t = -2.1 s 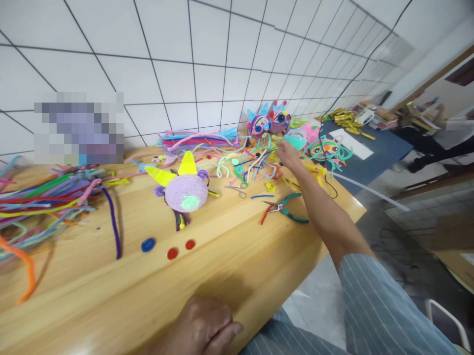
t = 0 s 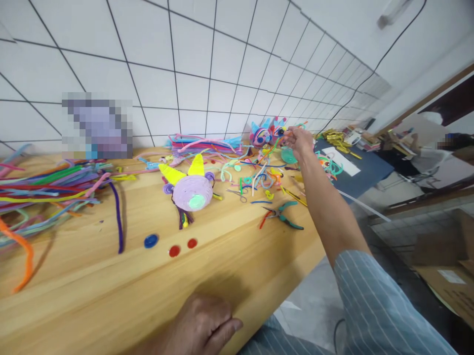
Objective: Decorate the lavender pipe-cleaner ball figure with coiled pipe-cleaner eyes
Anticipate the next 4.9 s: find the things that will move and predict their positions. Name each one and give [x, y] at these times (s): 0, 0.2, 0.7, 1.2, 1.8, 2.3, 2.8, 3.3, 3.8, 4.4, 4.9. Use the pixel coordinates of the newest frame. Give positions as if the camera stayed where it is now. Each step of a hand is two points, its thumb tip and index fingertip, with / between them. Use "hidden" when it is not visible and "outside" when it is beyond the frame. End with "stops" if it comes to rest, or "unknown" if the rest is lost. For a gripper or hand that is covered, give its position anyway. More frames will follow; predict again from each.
short bent mint pipe cleaner: hidden hidden hidden hidden hidden hidden [259, 206] [221, 235] [224, 225] [260, 173] [263, 154]
short orange pipe cleaner: hidden hidden hidden hidden hidden hidden [291, 135] [275, 145] hidden hidden hidden
tangle of multicolored pipe-cleaner scraps: [270, 153] [270, 156] [252, 163] [257, 161] [257, 161] [264, 156] [265, 162] [264, 167] [258, 165] stops
right hand: [290, 127]/[288, 130] [284, 136]/[282, 138] [255, 155]/[249, 155] [259, 149]/[254, 147] [267, 158]/[262, 157] [277, 146]/[281, 142] [272, 152]/[277, 155] [271, 153]/[270, 154] [230, 231]/[234, 222] [260, 176]/[266, 182] [262, 160]/[264, 165]

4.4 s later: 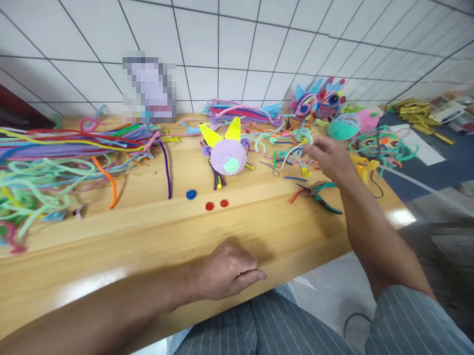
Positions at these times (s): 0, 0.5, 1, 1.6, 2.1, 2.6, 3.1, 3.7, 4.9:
short bent mint pipe cleaner: [304, 139] [311, 117] hidden hidden hidden hidden hidden hidden hidden
white pipe cleaner: [289, 155] [289, 155] [289, 155] [283, 148] [291, 118] [270, 136] stops
left hand: [266, 275]/[243, 282] [265, 273]/[243, 282] [263, 269]/[243, 280] stops
right hand: [302, 146]/[307, 154] [306, 128]/[307, 135] [307, 151]/[308, 152] [304, 142]/[298, 140] [311, 127]/[306, 127] unknown

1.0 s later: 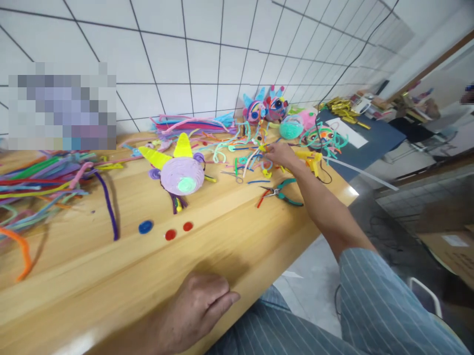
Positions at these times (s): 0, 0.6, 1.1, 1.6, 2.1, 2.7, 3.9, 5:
white pipe cleaner: [250, 160] [244, 155] [244, 126] [229, 145] stops
right hand: [265, 153]/[267, 154] [261, 145]/[257, 145] [264, 131]/[261, 131] unknown

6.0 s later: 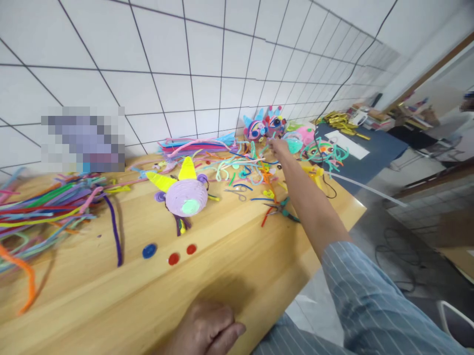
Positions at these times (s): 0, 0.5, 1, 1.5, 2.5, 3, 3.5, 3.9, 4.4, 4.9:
green pipe cleaner: hidden hidden hidden hidden hidden hidden hidden [213, 282] [216, 274] [209, 271]
left hand: [241, 324]/[219, 345] [243, 323]/[220, 344] [242, 321]/[218, 345] [242, 321]/[219, 346] [271, 179]/[265, 167] [276, 162]/[267, 146] unknown
right hand: [267, 137]/[268, 141] [281, 122]/[283, 123] [269, 142]/[268, 145] [265, 158]/[266, 161] [271, 163]/[271, 165] unknown

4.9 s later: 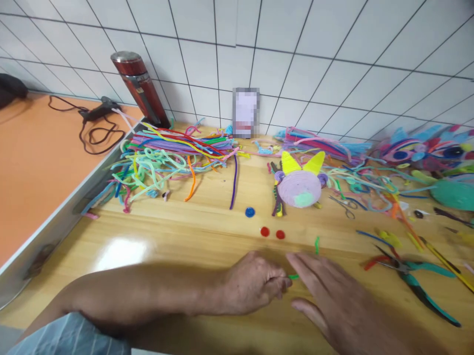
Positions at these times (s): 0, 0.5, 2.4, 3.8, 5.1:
green pipe cleaner: [304, 270] [287, 272] hidden [315, 288] [291, 316]
left hand: [284, 283]/[277, 299] [282, 279]/[284, 282] [280, 276]/[273, 283] [277, 275]/[278, 271] [310, 267]/[284, 253]
right hand: [302, 296]/[291, 258] [295, 274]/[291, 276] [301, 270]/[289, 275] [296, 276]/[292, 286] [291, 257]/[292, 260]

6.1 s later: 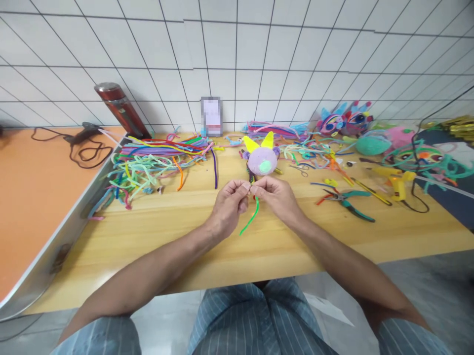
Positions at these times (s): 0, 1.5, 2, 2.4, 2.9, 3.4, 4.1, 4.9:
green pipe cleaner: [252, 216] [248, 214] [260, 217] [244, 214] [266, 217] [258, 217] [252, 218] [249, 210]
left hand: [254, 183]/[247, 190] [253, 186]/[246, 192] [252, 193]/[248, 195] [251, 187]/[247, 193] [258, 196]/[250, 199] [256, 193]/[251, 196] [256, 189]/[250, 194] [256, 188]/[250, 197]
right hand: [249, 187]/[253, 192] [250, 193]/[251, 197] [253, 196]/[255, 200] [249, 194]/[252, 200] [254, 199]/[261, 203] [252, 197]/[258, 202] [251, 196]/[258, 202] [253, 192]/[253, 191]

